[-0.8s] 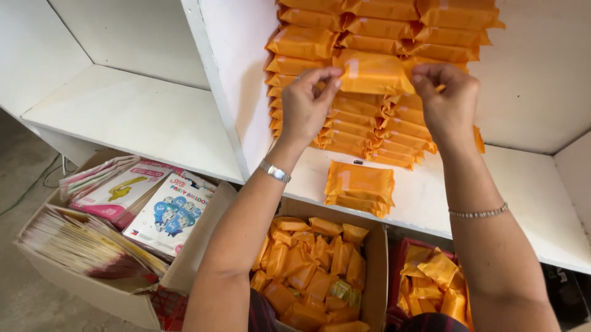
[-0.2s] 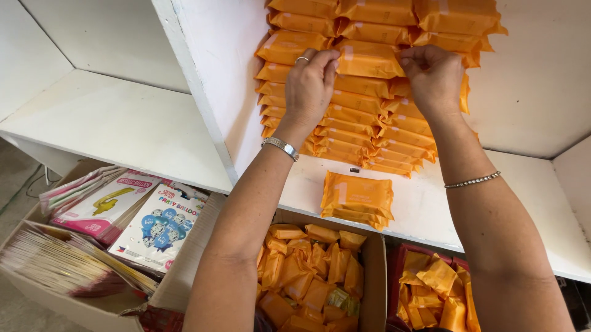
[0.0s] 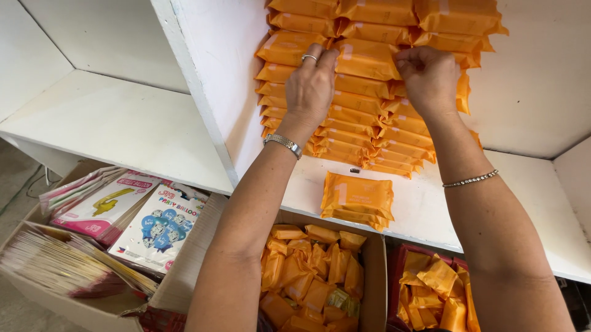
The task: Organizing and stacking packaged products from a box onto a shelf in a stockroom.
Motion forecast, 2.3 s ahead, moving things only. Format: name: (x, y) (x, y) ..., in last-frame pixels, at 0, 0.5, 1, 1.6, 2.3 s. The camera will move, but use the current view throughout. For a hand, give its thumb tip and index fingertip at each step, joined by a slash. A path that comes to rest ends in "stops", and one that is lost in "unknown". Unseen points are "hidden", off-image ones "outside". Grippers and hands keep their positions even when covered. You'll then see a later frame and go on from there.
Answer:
left hand: (330, 63)/(333, 51) (333, 73)/(330, 63) (334, 78)/(329, 59) (323, 93)/(324, 86) (321, 94)/(325, 86)
right hand: (402, 62)/(403, 56) (402, 70)/(400, 63) (437, 65)/(432, 57) (389, 104)/(393, 105) (391, 103)/(395, 100)

